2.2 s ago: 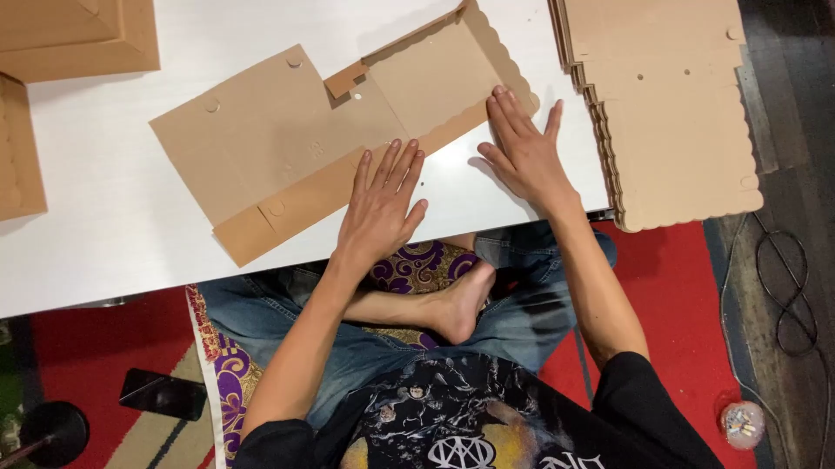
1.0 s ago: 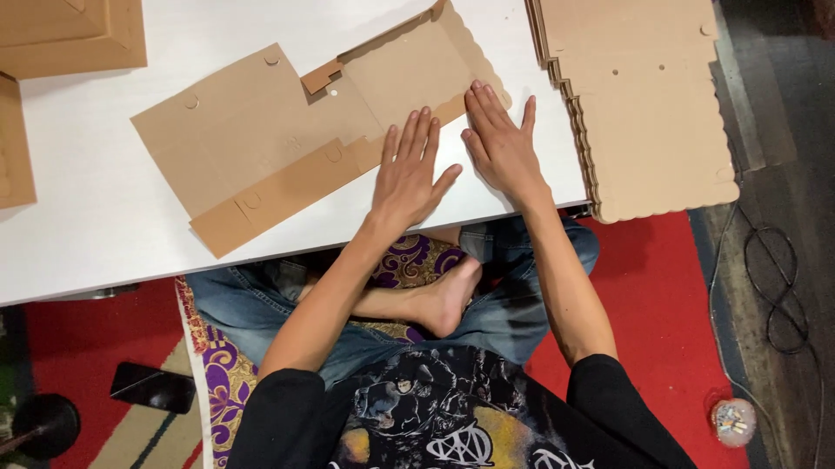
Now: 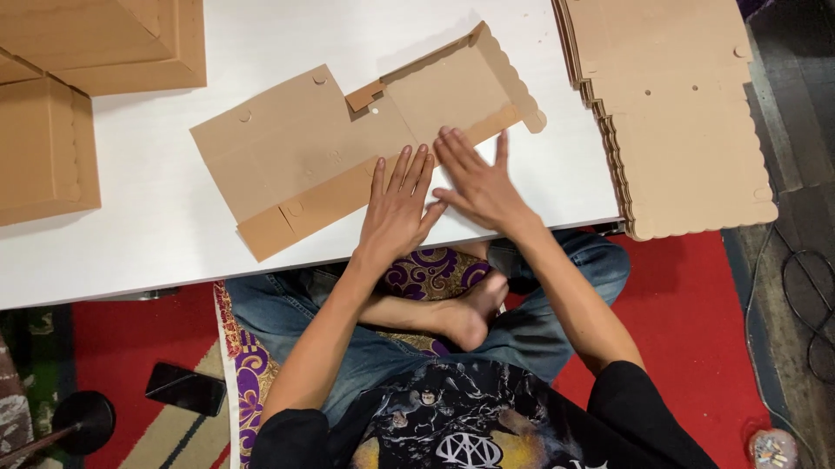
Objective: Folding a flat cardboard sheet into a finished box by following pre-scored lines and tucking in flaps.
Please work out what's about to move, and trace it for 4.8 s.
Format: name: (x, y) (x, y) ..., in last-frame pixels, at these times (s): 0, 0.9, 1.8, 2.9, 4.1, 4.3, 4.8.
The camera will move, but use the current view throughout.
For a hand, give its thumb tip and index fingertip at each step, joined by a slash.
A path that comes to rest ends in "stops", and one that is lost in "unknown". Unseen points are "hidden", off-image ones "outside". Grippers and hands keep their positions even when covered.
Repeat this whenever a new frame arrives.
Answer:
flat brown cardboard box blank: (364, 145) (360, 142) (349, 146) (353, 145) (349, 143) stops
left hand: (443, 202)/(431, 159) (552, 141)/(530, 100) (474, 181)/(447, 139) (434, 205)/(426, 160) (495, 164)/(469, 123) (454, 187)/(431, 141) (421, 201)/(412, 155)
right hand: (431, 193)/(436, 143) (499, 153)/(503, 111) (486, 151)/(493, 110) (461, 172)/(469, 126) (478, 154)/(488, 113) (476, 157)/(488, 113) (447, 178)/(460, 129)

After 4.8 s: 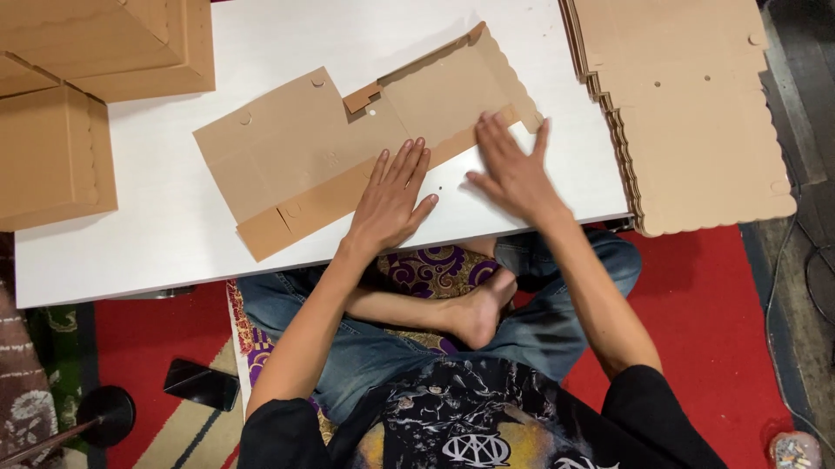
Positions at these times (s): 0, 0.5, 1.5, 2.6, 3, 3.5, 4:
left hand: (437, 197)/(428, 152) (438, 198)/(430, 153) (553, 122)/(533, 83) (441, 203)/(437, 159) (440, 203)/(434, 158) (510, 182)/(495, 139) (512, 176)/(497, 130)
right hand: (462, 174)/(475, 126) (476, 167)/(487, 121) (508, 157)/(515, 108) (437, 194)/(443, 144) (467, 173)/(477, 127) (490, 160)/(504, 116) (491, 160)/(500, 116)

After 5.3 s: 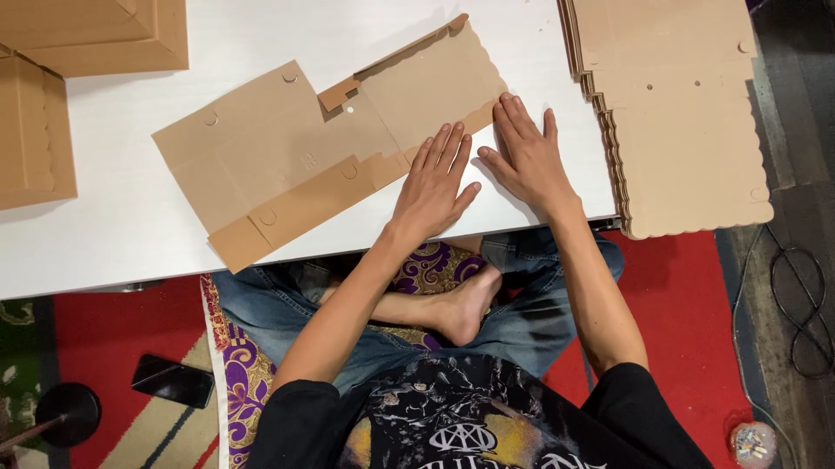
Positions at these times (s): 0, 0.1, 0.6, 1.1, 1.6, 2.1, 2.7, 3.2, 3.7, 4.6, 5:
left hand: (481, 182)/(470, 138) (480, 182)/(468, 138) (478, 184)/(468, 138) (534, 111)/(517, 71) (462, 172)/(445, 126) (452, 185)/(442, 142) (452, 188)/(445, 148) (451, 183)/(441, 136) (452, 184)/(443, 135) (429, 200)/(416, 155) (456, 186)/(433, 142)
right hand: (476, 148)/(495, 106) (474, 153)/(491, 107) (473, 149)/(490, 105) (488, 150)/(494, 103) (491, 139)/(488, 100) (443, 177)/(441, 138) (485, 144)/(490, 113) (464, 158)/(481, 109) (467, 149)/(479, 97) (428, 185)/(427, 139) (464, 144)/(467, 103)

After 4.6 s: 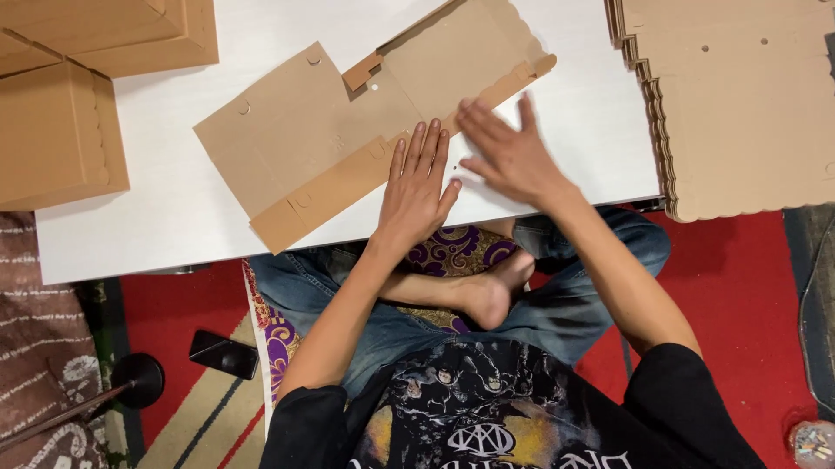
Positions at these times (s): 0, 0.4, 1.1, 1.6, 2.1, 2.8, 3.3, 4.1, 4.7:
left hand: (458, 179)/(445, 132) (485, 164)/(462, 118) (472, 160)/(452, 110) (454, 174)/(440, 128) (490, 155)/(467, 105) (495, 141)/(473, 94) (478, 164)/(461, 116) (521, 112)/(523, 63) (494, 131)/(499, 84)
right hand: (457, 163)/(456, 115) (494, 119)/(499, 74) (495, 117)/(498, 75) (450, 170)/(443, 129) (499, 125)/(507, 79) (502, 125)/(505, 81) (534, 107)/(531, 94) (541, 104)/(533, 67) (529, 105)/(533, 60)

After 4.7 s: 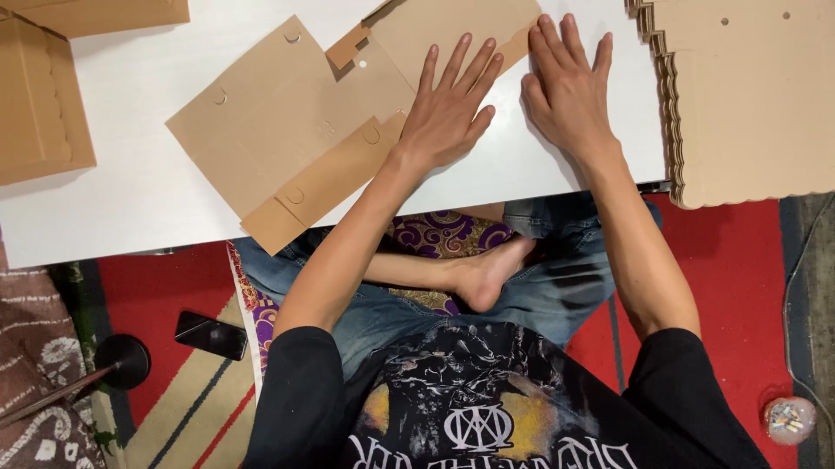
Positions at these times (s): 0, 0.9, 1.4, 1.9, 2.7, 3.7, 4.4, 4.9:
flat brown cardboard box blank: (363, 104) (362, 100) (365, 99) (361, 96) (361, 96) (368, 98) (371, 89) (372, 89)
left hand: (490, 106)/(497, 53) (492, 105)/(500, 54) (462, 148)/(444, 93) (460, 146)/(441, 92) (509, 122)/(497, 66) (445, 161)/(435, 105) (510, 118)/(510, 61) (512, 118)/(514, 60)
right hand: (529, 77)/(535, 27) (509, 92)/(516, 41) (504, 84)/(523, 33) (457, 150)/(452, 98) (504, 93)/(505, 45) (485, 115)/(487, 64) (527, 95)/(518, 59) (534, 73)/(544, 29)

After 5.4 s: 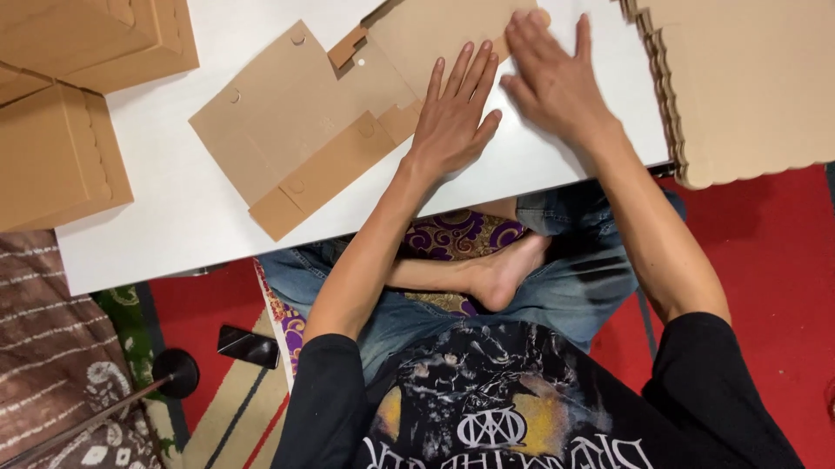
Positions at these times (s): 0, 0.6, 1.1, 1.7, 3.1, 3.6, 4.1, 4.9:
flat brown cardboard box blank: (361, 100) (362, 101) (360, 102) (376, 82) (393, 52) (394, 35) (414, 12) (410, 5)
left hand: (497, 110)/(492, 54) (429, 164)/(419, 111) (430, 165)/(418, 111) (425, 159)/(408, 108) (352, 170)/(328, 124) (328, 133)/(307, 94) (322, 32)/outside (262, 34)/outside
right hand: (504, 75)/(508, 26) (500, 81)/(511, 27) (436, 153)/(425, 104) (507, 76)/(521, 19) (449, 105)/(457, 49) (395, 125)/(390, 82) (403, 112)/(396, 64) outside

